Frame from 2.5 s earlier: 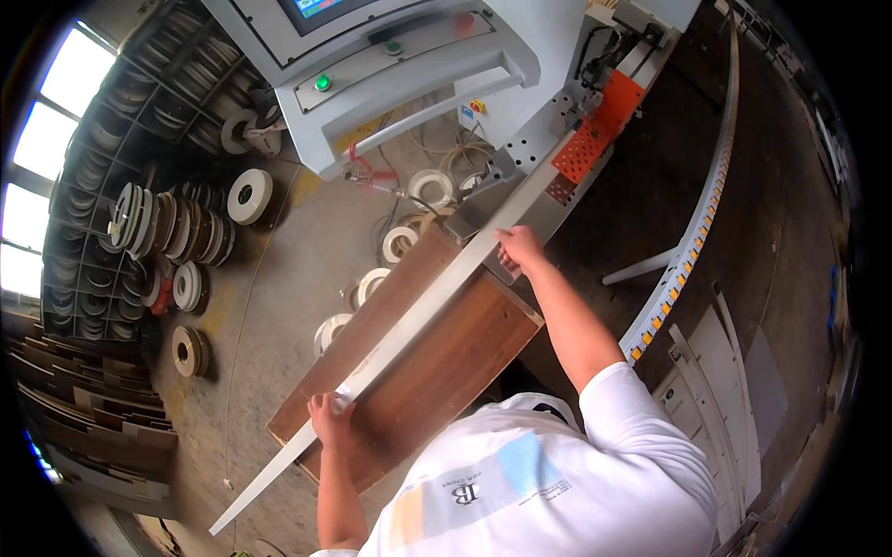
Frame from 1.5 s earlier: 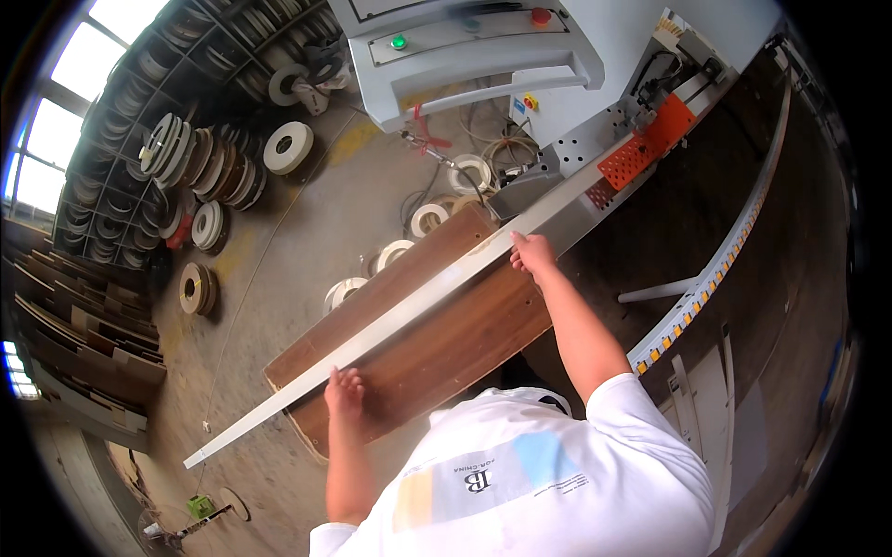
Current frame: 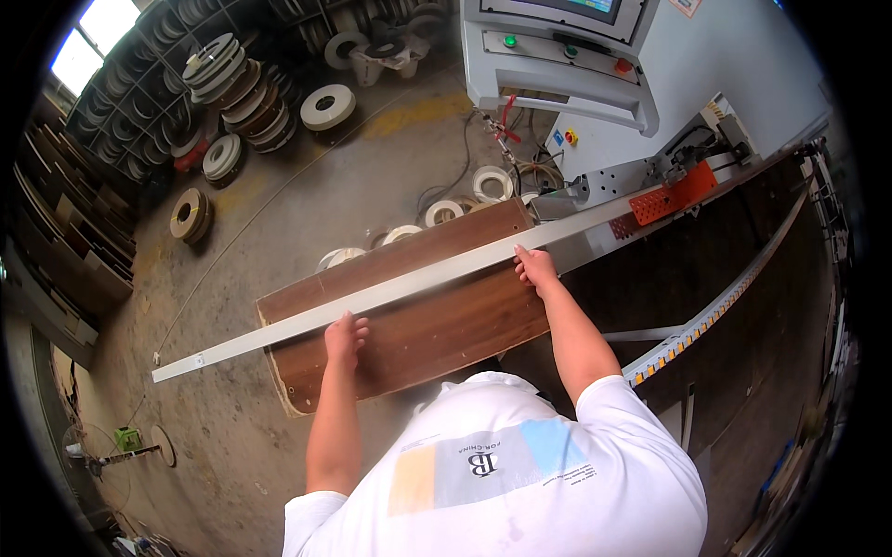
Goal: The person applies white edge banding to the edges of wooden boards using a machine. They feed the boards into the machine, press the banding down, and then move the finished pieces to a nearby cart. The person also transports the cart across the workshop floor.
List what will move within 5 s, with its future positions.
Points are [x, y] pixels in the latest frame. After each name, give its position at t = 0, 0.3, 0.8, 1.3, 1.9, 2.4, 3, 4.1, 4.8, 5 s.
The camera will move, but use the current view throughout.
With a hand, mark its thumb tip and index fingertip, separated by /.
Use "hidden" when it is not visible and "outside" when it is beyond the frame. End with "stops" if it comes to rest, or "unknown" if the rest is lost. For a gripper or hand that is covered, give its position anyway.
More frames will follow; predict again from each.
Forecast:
long narrow white board with label: [449, 269] [462, 264] [488, 255] [511, 246] [514, 245] [511, 247] [523, 243] [577, 223] [585, 220] [590, 217]
left hand: [348, 311]/[356, 317] [348, 311]/[357, 317] [348, 312]/[356, 318] [348, 312]/[357, 317] [350, 311]/[358, 316] [351, 312]/[360, 317] [352, 311]/[361, 317] [348, 314]/[354, 317] [404, 326]/[405, 336] [411, 325]/[410, 338]
right hand: [516, 246]/[516, 263] [516, 245]/[517, 261] [517, 245]/[518, 262] [517, 245]/[518, 262] [519, 245]/[520, 261] [520, 244]/[523, 259] [522, 244]/[523, 259] [512, 248]/[513, 264] [513, 246]/[510, 264] [535, 238]/[529, 255]

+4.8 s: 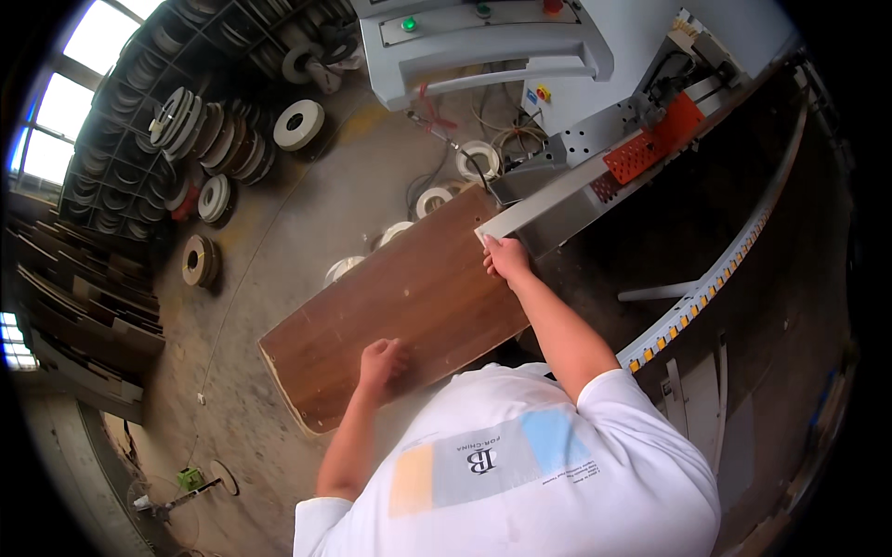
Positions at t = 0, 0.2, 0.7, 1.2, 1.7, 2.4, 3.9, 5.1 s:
long narrow white board with label: [560, 189] [567, 185] [581, 177] hidden hidden hidden hidden hidden
long narrow white board with label: hidden hidden hidden [680, 488] [680, 488] [680, 488] [672, 506] [591, 504]
left hand: [391, 339]/[395, 348] [398, 336]/[400, 348] [395, 339]/[397, 351] [396, 332]/[399, 343] [511, 374]/[502, 374] [583, 450]/[583, 438] [643, 426]/[649, 415] [458, 425]/[474, 415]
right hand: [487, 235]/[488, 254] [508, 221]/[507, 240] [554, 192]/[553, 211] [578, 208]/[571, 221] [596, 425]/[587, 427] [560, 467]/[544, 466] [576, 501]/[563, 501] [647, 536]/[642, 525]

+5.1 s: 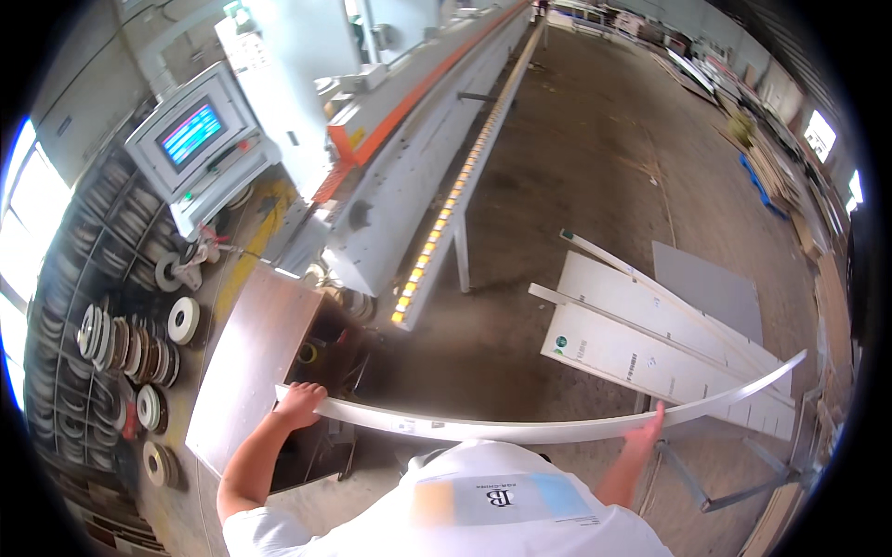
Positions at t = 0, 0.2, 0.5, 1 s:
long narrow white board with label: [557, 433] [587, 418] [620, 358] [473, 236]
left hand: [317, 417]/[321, 400] [338, 439]/[338, 421] [386, 446]/[386, 430] [242, 386]/[211, 338]
right hand: [662, 402]/[652, 403] [694, 371]/[685, 372] [670, 308]/[669, 321] [392, 362]/[413, 344]

